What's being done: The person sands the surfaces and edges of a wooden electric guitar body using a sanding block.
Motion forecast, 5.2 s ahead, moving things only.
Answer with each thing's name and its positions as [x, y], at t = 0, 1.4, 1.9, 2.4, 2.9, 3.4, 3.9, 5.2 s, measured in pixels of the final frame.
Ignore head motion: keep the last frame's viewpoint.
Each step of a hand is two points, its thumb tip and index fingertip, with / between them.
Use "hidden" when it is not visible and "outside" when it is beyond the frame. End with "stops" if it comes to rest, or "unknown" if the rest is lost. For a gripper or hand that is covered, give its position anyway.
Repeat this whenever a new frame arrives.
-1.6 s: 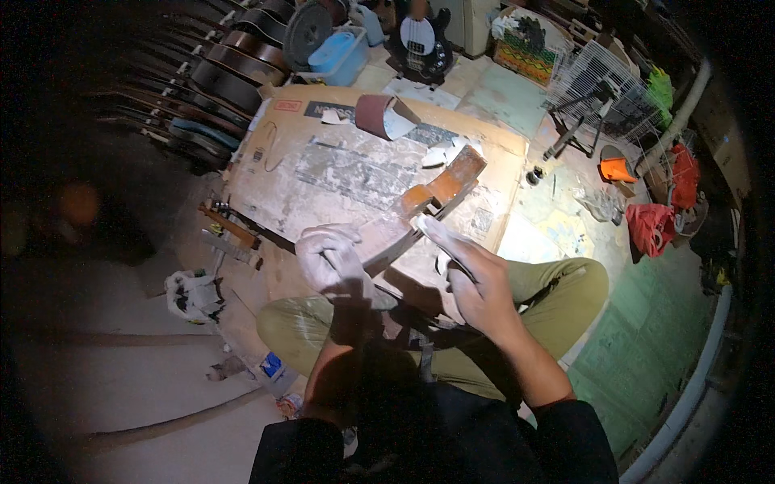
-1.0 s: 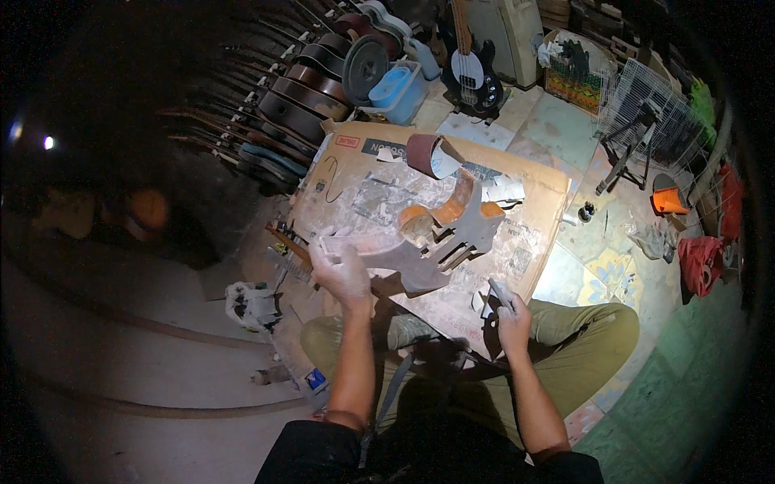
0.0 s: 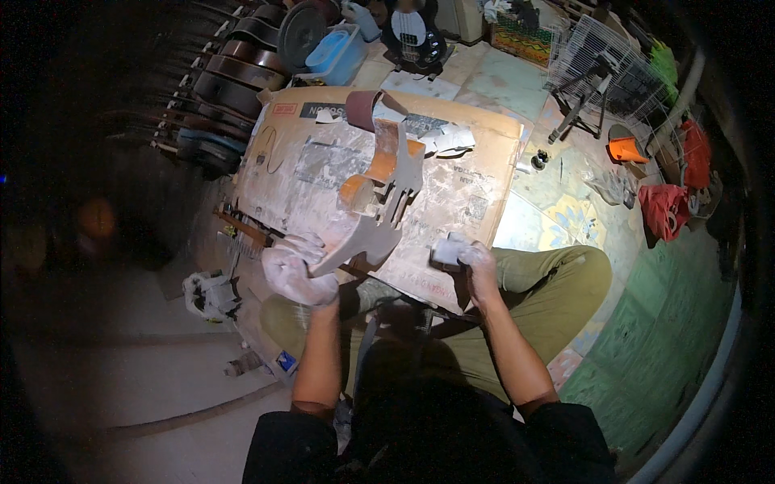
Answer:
wooden electric guitar body: [375, 212] [415, 252] stops
small white sandpaper piece: [460, 252] [438, 297] [435, 304] [431, 305] [430, 311] [425, 299] [425, 300] [415, 333]
left hand: [288, 256]/[296, 257] [396, 315]/[400, 304] [400, 320]/[401, 310] [398, 319]/[397, 309] [397, 321]/[395, 312] [401, 321]/[397, 313] [405, 323]/[399, 315] [423, 320]/[414, 313]
right hand: [458, 255]/[453, 247] [424, 295]/[426, 300] [416, 305]/[430, 308] [413, 314]/[426, 317] [411, 316]/[423, 315] [399, 307]/[421, 308] [400, 309]/[420, 306] [396, 333]/[413, 330]

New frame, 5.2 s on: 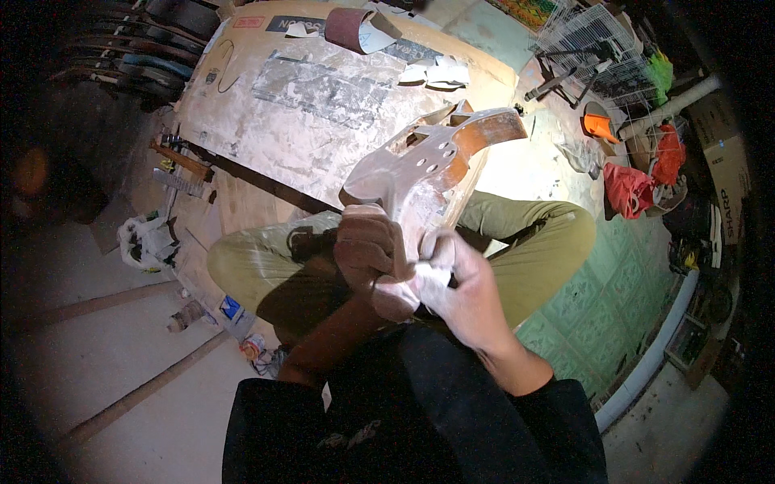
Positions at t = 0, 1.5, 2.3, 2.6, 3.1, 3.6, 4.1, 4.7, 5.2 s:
wooden electric guitar body: [414, 179] [413, 180] [414, 179] [414, 179] [413, 181] [415, 180] [410, 163] [395, 148] [398, 153]
small white sandpaper piece: [431, 278] [429, 286] [430, 276] [431, 284] [431, 287] [432, 286] [441, 238] [415, 190] [415, 238]
left hand: [419, 261]/[404, 252] [404, 261]/[385, 256] [410, 257]/[392, 252] [410, 258]/[394, 252] [418, 260]/[402, 254] [418, 259]/[405, 253] [388, 232]/[375, 223] [382, 221]/[367, 202] [397, 234]/[384, 217]
right hand: [408, 279]/[426, 275] [408, 286]/[413, 282] [407, 273]/[429, 273] [409, 275]/[430, 275] [406, 272]/[440, 277] [408, 276]/[431, 277] [458, 229]/[465, 229] [410, 226]/[414, 197] [414, 254]/[408, 231]

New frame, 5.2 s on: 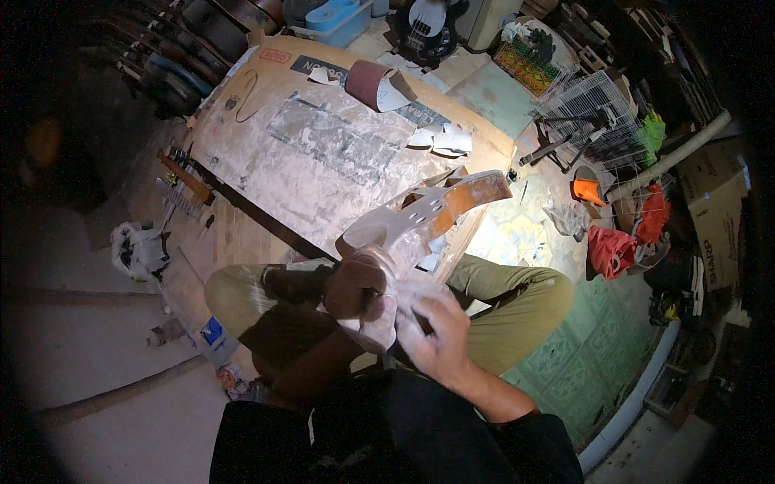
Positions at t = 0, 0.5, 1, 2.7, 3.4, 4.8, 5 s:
small white sandpaper piece: [409, 300] [408, 299] [404, 281] [415, 251] [408, 263] [422, 229] [421, 241]
left hand: [397, 296]/[386, 280] [401, 289]/[391, 278] [392, 277]/[384, 268] [392, 289]/[381, 287] [392, 302]/[385, 288] [397, 271]/[387, 253] [383, 266]/[378, 249]
right hand: [407, 314]/[404, 293] [400, 314]/[397, 294] [402, 302]/[399, 278] [420, 285]/[411, 245] [420, 293]/[411, 255] [435, 261]/[415, 224] [431, 266]/[411, 229]

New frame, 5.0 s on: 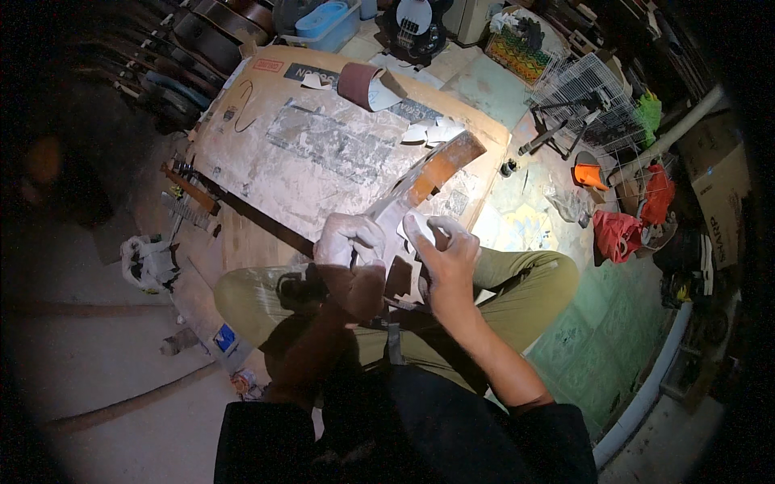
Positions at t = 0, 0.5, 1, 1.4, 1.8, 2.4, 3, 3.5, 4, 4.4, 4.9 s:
small white sandpaper piece: [415, 230] [417, 243] [386, 268] [397, 253] [399, 266] [433, 238] [406, 244] [411, 251] [412, 241] [411, 229] [404, 232]
left hand: [375, 253]/[369, 237] [366, 261]/[348, 243] [364, 260]/[348, 239] [382, 280]/[375, 260] [375, 272]/[366, 254] [370, 269]/[360, 250] [371, 276]/[374, 274] [383, 277]/[384, 269] [374, 265]/[372, 274] [374, 275]/[378, 277] [355, 247]/[354, 262]
right hand: [428, 254]/[405, 218] [445, 285]/[423, 252] [404, 300]/[390, 261] [409, 290]/[397, 256] [415, 297]/[398, 264] [449, 268]/[435, 238] [423, 275]/[405, 237] [423, 272]/[406, 234] [420, 271]/[403, 233] [418, 265]/[400, 224] [414, 264]/[398, 222]

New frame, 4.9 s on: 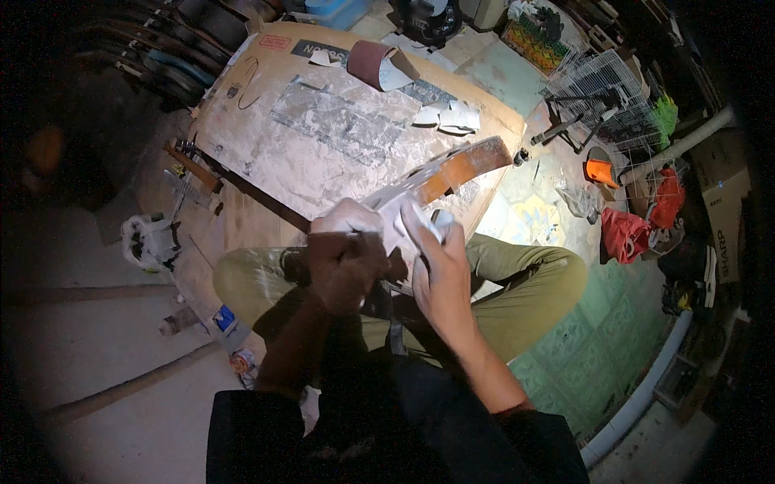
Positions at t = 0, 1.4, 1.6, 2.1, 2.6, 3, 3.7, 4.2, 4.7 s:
wooden electric guitar body: [406, 196] [402, 200] [401, 206] [406, 206] [411, 226] [413, 238] [405, 234] stops
small white sandpaper piece: [414, 223] [416, 218] [415, 238] [414, 225] [442, 254] [421, 310] [417, 298] [413, 288] [413, 279]
left hand: [363, 240]/[361, 255] [374, 251]/[385, 236] [362, 243]/[371, 225] [365, 250]/[376, 229] [384, 289]/[377, 278] [409, 313]/[399, 302] [406, 293]/[390, 274] [410, 293]/[392, 269] [417, 293]/[398, 263]
right hand: [422, 256]/[408, 212] [424, 259]/[410, 211] [420, 265]/[405, 221] [425, 270]/[414, 226] [449, 291]/[445, 261] [424, 321]/[410, 293] [424, 315]/[408, 286] stops

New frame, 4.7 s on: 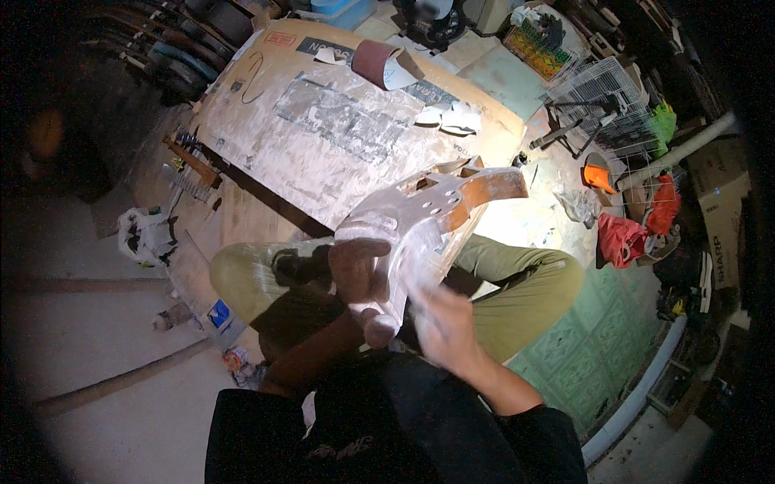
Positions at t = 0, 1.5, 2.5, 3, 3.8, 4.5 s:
wooden electric guitar body: [409, 219] [413, 206] [375, 140] [374, 139] [416, 167] [412, 169]
small white sandpaper piece: [414, 272] [462, 209] [424, 231] [425, 232] [373, 177] [385, 183]
left hand: [419, 284]/[401, 254] [407, 294]/[391, 246] [329, 114]/[294, 115] [247, 85]/[262, 88] [305, 151]/[316, 158] [307, 155]/[316, 161]
right hand: [422, 307]/[404, 275] [465, 260]/[460, 233] [443, 244]/[443, 228] [437, 246]/[435, 232] [370, 215]/[368, 184] [381, 219]/[378, 189]

